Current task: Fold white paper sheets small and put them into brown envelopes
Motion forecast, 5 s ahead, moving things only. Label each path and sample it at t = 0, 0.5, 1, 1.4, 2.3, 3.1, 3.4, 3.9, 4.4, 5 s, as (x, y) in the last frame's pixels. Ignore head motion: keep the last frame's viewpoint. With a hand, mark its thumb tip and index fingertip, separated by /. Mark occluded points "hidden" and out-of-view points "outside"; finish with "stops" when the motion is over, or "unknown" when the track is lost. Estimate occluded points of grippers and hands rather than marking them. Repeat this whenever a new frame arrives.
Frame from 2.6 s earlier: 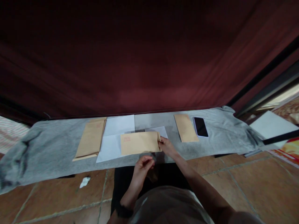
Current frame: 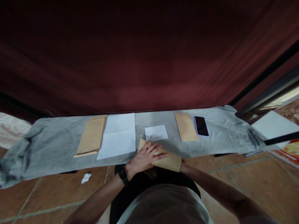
brown envelope: (159, 156) (152, 152) (142, 147) (133, 143) (128, 144) (130, 145) (136, 142) (141, 141) (143, 140) (155, 129)
small folded white paper: (156, 133) (156, 133) (156, 133) (157, 132) (160, 127) (158, 138) (159, 137) (161, 136) (163, 137) hidden
left hand: (152, 165)/(167, 156) (150, 161)/(161, 149) (145, 155)/(150, 140) (137, 151)/(138, 134) (133, 151)/(132, 134) (136, 153)/(135, 135) (141, 151)/(140, 134) (146, 150)/(146, 133) (147, 148)/(148, 132) (155, 144)/(152, 140)

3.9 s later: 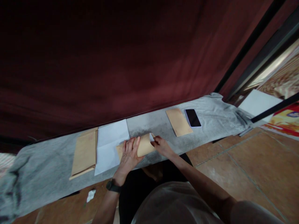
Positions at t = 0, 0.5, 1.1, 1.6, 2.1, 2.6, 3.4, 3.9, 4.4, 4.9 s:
brown envelope: (136, 147) (138, 145) (148, 131) (146, 131) stops
left hand: (143, 154)/(139, 138) (143, 152)/(141, 136) (151, 146)/(147, 143) (147, 146)/(141, 138) (145, 147)/(146, 138) (148, 141)/(150, 136) (148, 126)/(149, 119) (153, 137)/(154, 130) (154, 151)/(155, 142) (151, 153)/(152, 145)
right hand: (152, 143)/(151, 144) (156, 141)/(155, 137) (158, 139)/(159, 138) (160, 139)/(162, 131) (157, 141)/(153, 137) (157, 141)/(153, 138) (156, 141)/(152, 137) (158, 141)/(153, 138) (159, 140)/(154, 138) (156, 142)/(152, 139)

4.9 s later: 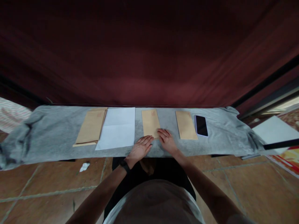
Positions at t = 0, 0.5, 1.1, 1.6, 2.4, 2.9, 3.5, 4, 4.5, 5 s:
right hand: (159, 137)/(156, 134) (154, 129)/(151, 124) (155, 130)/(154, 123) (157, 147)/(155, 137) (158, 147)/(155, 138) (159, 142)/(154, 138) (158, 141)/(155, 140) (160, 139)/(159, 141) (165, 136)/(164, 139) (155, 148)/(152, 141)

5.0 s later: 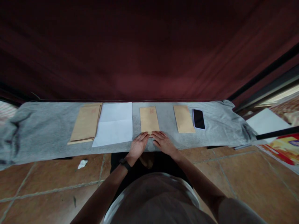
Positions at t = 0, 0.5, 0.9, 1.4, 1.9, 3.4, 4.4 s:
left hand: (147, 140)/(150, 136) (150, 133)/(152, 130) (155, 119)/(156, 113) (151, 132)/(154, 125) (147, 138)/(150, 135) (153, 145)/(154, 137) (149, 145)/(150, 137)
right hand: (154, 142)/(150, 136) (158, 140)/(153, 136) (158, 140)/(153, 135) (158, 139)/(153, 136) (158, 137)/(154, 136) (155, 144)/(153, 136) (152, 144)/(150, 136)

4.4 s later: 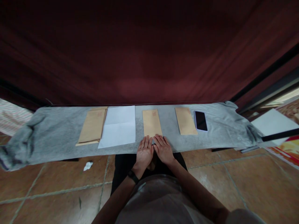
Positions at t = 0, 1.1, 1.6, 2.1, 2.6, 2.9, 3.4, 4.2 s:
brown envelope: (152, 123) (153, 121) (158, 122) (153, 123) stops
left hand: (152, 147)/(152, 139) (154, 133)/(150, 126) (159, 135)/(158, 136) (151, 135)/(150, 136) (155, 130)/(156, 126) (157, 123)/(158, 117) (157, 116)/(158, 111) (159, 137)/(160, 129)
right hand: (155, 146)/(153, 138) (159, 138)/(157, 132) (161, 134)/(160, 138) (162, 139)/(158, 136) (157, 143)/(156, 136) stops

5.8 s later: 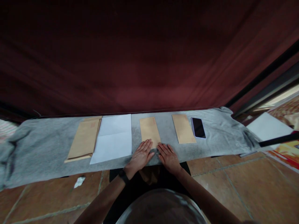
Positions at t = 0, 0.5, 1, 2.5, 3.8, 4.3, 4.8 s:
left hand: (153, 154)/(153, 143) (157, 131)/(155, 124) (159, 139)/(159, 131) (154, 158)/(155, 148) (155, 159)/(156, 148) (153, 158)/(154, 147) (149, 158)/(149, 148)
right hand: (159, 155)/(156, 147) (159, 155)/(156, 147) (160, 155)/(157, 146) (153, 144)/(150, 138) (149, 129)/(148, 123) (154, 156)/(154, 145) (156, 158)/(156, 147)

